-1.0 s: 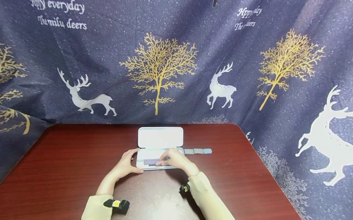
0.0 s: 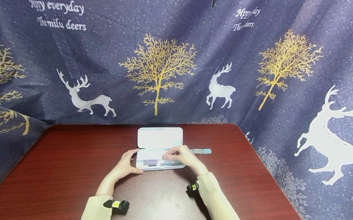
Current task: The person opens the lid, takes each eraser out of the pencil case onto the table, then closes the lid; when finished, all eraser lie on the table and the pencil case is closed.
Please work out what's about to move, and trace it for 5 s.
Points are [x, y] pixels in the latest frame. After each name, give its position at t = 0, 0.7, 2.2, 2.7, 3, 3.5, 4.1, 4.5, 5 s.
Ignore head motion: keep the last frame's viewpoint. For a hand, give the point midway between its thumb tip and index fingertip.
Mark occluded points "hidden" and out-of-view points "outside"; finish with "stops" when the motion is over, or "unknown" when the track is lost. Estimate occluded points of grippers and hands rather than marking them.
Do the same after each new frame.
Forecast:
pink eraser: [167, 157] [196, 147] [215, 151] stops
right hand: [166, 157] [194, 147] [214, 151] [215, 150] [214, 150] [214, 148] [192, 143] [171, 148] [154, 155]

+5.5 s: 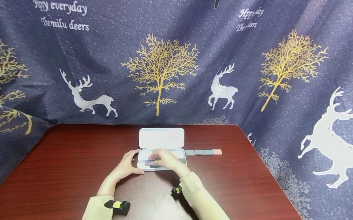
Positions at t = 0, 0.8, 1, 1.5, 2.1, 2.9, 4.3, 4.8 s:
purple eraser: [151, 163] [151, 162] [151, 162] [151, 163] [151, 164] [150, 165] [186, 152] [194, 158]
right hand: [149, 163] [149, 163] [149, 162] [149, 163] [148, 164] [148, 165] [185, 152] [193, 158]

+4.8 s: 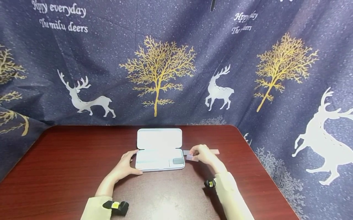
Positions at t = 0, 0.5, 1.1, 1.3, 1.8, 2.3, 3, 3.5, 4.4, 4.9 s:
right hand: [191, 158] [189, 160] [187, 158] [187, 158] [187, 158] [180, 154] [150, 160] [143, 165] stops

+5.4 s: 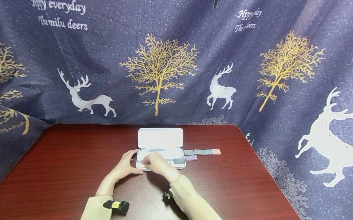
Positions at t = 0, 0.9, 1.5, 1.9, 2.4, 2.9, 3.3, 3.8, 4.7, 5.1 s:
white eraser: [142, 165] [142, 165] [143, 164] [151, 160] [169, 154] [188, 152] [198, 154] [203, 157] stops
right hand: [142, 166] [142, 166] [144, 164] [151, 160] [169, 154] [188, 152] [198, 155] [204, 158] stops

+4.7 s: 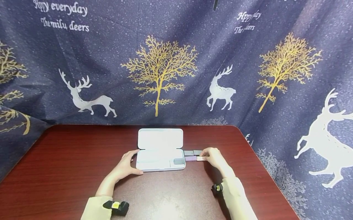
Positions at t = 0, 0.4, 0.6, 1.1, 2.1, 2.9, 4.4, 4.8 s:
right hand: [201, 159] [202, 158] [201, 157] [202, 157] [189, 154] [175, 157] [176, 161] [176, 161]

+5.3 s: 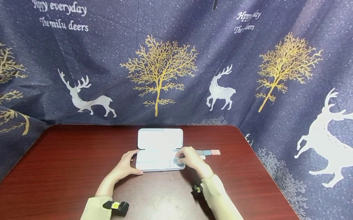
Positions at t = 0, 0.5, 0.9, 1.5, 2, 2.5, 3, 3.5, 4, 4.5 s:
rounded gray-green eraser: [179, 161] [184, 156] [191, 155] [210, 155] [212, 159] stops
right hand: [177, 160] [182, 156] [191, 155] [208, 155] [210, 160] [209, 159] [208, 158] stops

